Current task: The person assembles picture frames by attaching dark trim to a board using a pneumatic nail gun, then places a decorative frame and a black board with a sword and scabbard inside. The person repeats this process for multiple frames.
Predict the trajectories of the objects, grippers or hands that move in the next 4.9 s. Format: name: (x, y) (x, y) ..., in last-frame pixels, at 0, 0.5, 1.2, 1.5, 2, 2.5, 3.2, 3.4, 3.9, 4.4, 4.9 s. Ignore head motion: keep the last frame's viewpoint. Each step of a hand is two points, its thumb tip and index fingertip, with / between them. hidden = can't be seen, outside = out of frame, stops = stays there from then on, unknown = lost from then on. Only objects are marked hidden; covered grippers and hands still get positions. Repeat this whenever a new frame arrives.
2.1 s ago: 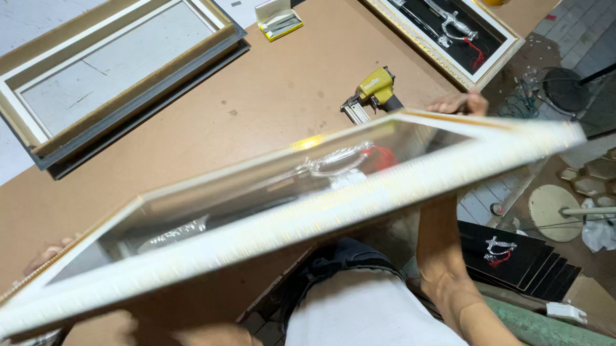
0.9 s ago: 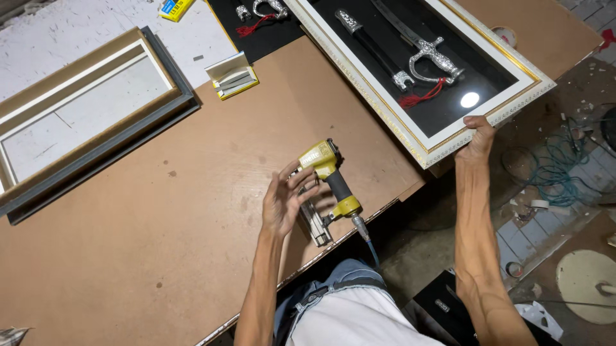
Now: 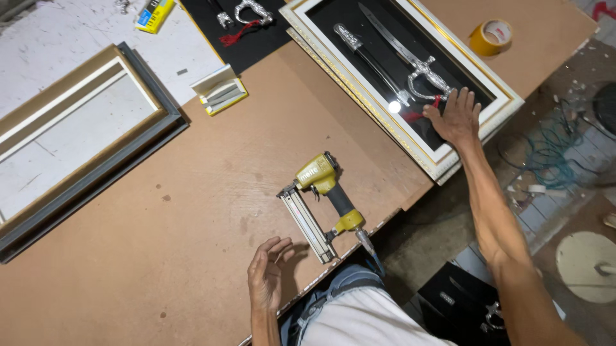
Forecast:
empty white and gold glazed frame with dark back trim: hidden hidden hidden hidden hidden hidden outside outside (163, 247) (178, 276) (161, 265)
left hand: (262, 251)/(276, 240) (253, 295)/(265, 277) (233, 290)/(245, 275) (166, 337)/(175, 322) outside outside outside outside outside (68, 337)/outside (50, 345)/outside
right hand: (424, 103)/(457, 87) (311, 40)/(330, 15) (456, 55)/(408, 59) (255, 165)/(254, 146) outside outside outside (80, 214)/(43, 159) (285, 173)/(295, 142) (245, 193)/(251, 185) (257, 186)/(256, 174)

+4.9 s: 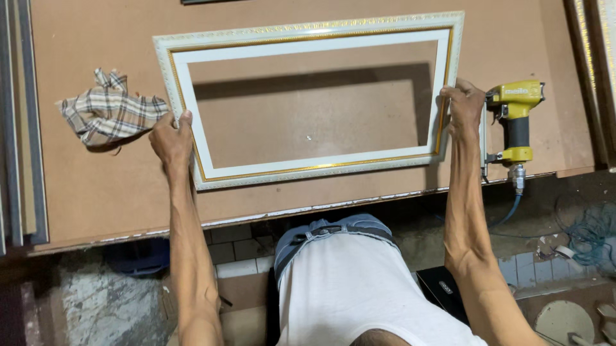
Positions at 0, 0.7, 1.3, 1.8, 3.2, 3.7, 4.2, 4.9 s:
empty white and gold glazed frame with dark back trim: (313, 104) (342, 128) (310, 132) stops
left hand: (188, 111)/(182, 118) (126, 169)/(161, 133) (191, 127)/(192, 119) (199, 129)/(196, 118) (194, 124)/(189, 111) (193, 132)/(191, 118) (194, 141)/(192, 132) (192, 144)/(188, 137)
right hand: (443, 86)/(446, 75) (543, 94)/(490, 85) (385, 131)/(406, 100) (297, 152)/(306, 102) (236, 201)/(211, 195) (329, 188)/(305, 187) (271, 172)/(294, 141) (363, 153)/(398, 121)

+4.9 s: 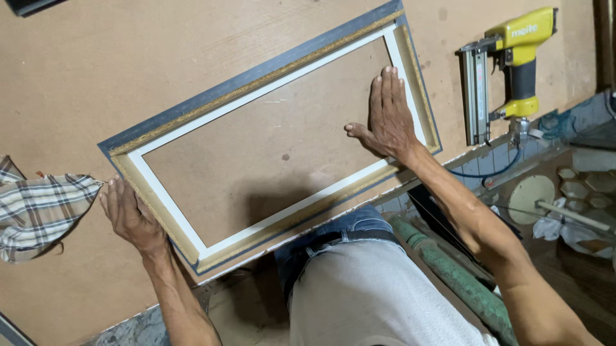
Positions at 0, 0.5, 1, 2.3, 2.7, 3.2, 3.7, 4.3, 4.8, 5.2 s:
black board with sword, scabbard and red tassel: (463, 216) (463, 216) (463, 216) (463, 216) (463, 216) (463, 216) (463, 216) (463, 216) (462, 220) (476, 212)
left hand: (139, 191)/(130, 178) (132, 190)/(122, 176) (133, 187)/(124, 173) (391, 161)/(387, 116) (364, 101)/(348, 53) (171, 180)/(172, 168) (328, 208)/(332, 203) (383, 216)/(377, 214) (387, 210)/(381, 208) (404, 208)/(399, 205)
right hand: (346, 130)/(379, 78) (255, 212)/(227, 181) (262, 179)/(258, 124) (433, 103)/(413, 80) (436, 95)/(418, 73) (445, 83)/(435, 61) (418, 237)/(419, 228) (469, 259)/(466, 257) (481, 241)/(486, 245) (503, 227)/(506, 228)

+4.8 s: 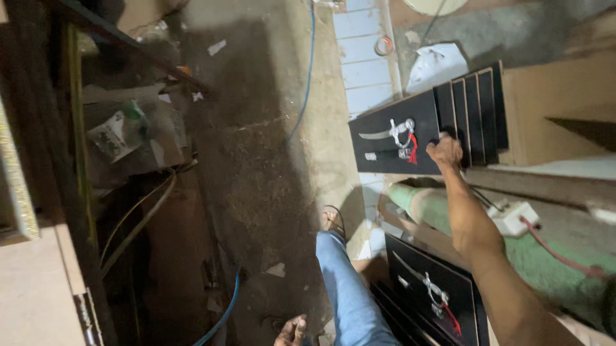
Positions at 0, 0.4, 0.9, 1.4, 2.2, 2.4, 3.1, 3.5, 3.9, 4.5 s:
black board with sword, scabbard and red tassel: (395, 137) (372, 145) (395, 179) outside outside outside outside outside outside outside
left hand: (307, 308)/(308, 304) (297, 310)/(298, 302) outside unknown
right hand: (424, 140)/(437, 128) (389, 139)/(396, 130) (506, 314)/(525, 294) outside outside outside outside outside outside outside

